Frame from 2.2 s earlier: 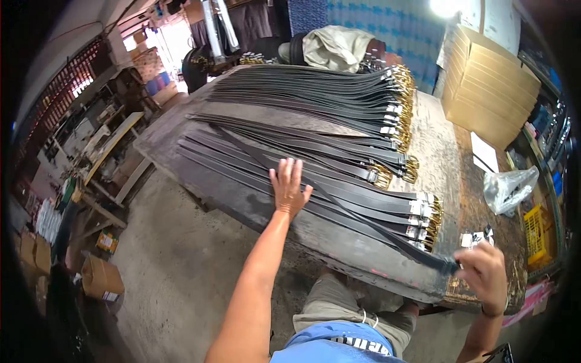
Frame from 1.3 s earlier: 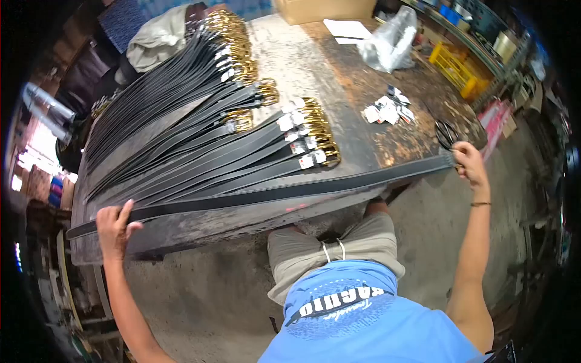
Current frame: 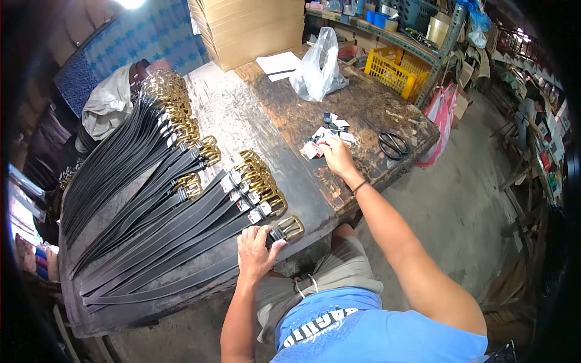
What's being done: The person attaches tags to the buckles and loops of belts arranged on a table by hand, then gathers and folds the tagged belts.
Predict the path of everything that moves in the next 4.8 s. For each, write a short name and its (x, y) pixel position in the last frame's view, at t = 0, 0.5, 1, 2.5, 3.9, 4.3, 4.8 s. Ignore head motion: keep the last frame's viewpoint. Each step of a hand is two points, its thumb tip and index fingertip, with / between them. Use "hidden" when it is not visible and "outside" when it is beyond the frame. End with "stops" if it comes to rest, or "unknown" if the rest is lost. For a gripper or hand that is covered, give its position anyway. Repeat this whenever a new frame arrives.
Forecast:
black belt with gold buckle: (200, 277) (194, 279) (196, 280) (192, 280) (185, 289) (192, 289) (203, 285)
small white hang tag: hidden (301, 124) (342, 83) hidden (265, 250) stops
left hand: (283, 243)/(270, 228) (285, 242)/(271, 229) (284, 244)/(272, 230) (267, 242)/(258, 244) (261, 237)/(265, 236) (264, 238)/(267, 236) (267, 236)/(268, 235)
right hand: (320, 146)/(319, 145) (300, 126)/(301, 126) (350, 80)/(347, 79) (285, 228)/(288, 220) (272, 238)/(270, 235) (274, 235)/(270, 228) (273, 234)/(270, 228)

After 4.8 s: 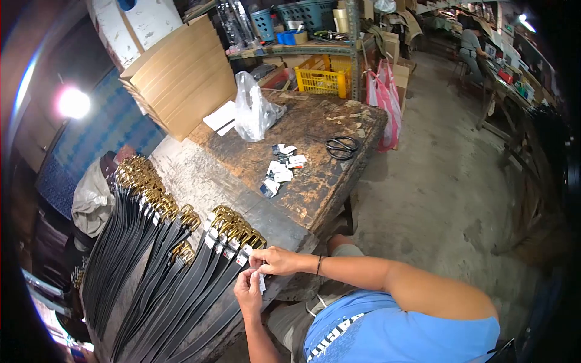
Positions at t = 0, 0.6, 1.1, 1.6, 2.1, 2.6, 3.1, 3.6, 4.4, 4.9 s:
black belt with gold buckle: (216, 329) (222, 323) (217, 325) (212, 327) (210, 326) (215, 322) (213, 328) (227, 307) (172, 294) (176, 312)
small white hang tag: (261, 283) (261, 281) (256, 278) (254, 275) (257, 276) (266, 266) (266, 264) (297, 207) (210, 219) (212, 221)
left hand: (255, 272)/(256, 271) (256, 271)/(255, 271) (252, 273)/(245, 273) (259, 286)/(250, 281) (257, 288)/(254, 281) (263, 280)/(260, 273) (266, 277)/(258, 270) (221, 326)/(206, 318) (142, 356)/(124, 347) (157, 342)/(145, 339)
right hand: (259, 269)/(255, 265) (260, 267)/(254, 264) (263, 259)/(263, 254) (469, 126)/(430, 91) (279, 266)/(274, 258) (280, 266)/(280, 260) (279, 269)/(265, 254) (319, 198)/(294, 185) (219, 221)/(205, 211) (226, 224)/(216, 217)

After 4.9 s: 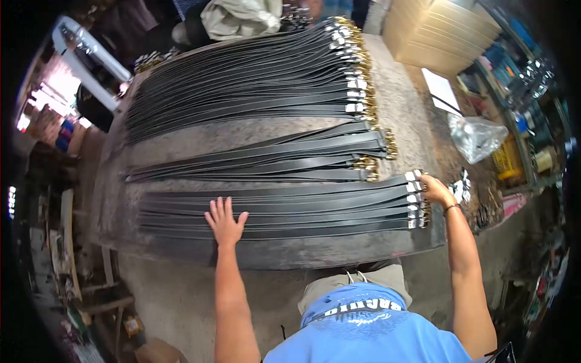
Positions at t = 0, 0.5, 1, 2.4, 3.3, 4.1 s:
bundle of tagged black belts: (286, 214) (286, 214) (285, 219) (281, 225) (280, 215) (295, 212)
left hand: (246, 213)/(227, 199) (245, 215)/(229, 198) (366, 209)/(366, 192) (368, 217)/(363, 203) (372, 224)/(369, 201) (376, 234)/(376, 207)
right hand: (424, 194)/(417, 177) (413, 224)/(415, 215) (410, 208)/(412, 200) (380, 229)/(376, 229) (382, 216)/(378, 214) (394, 215)/(390, 207)

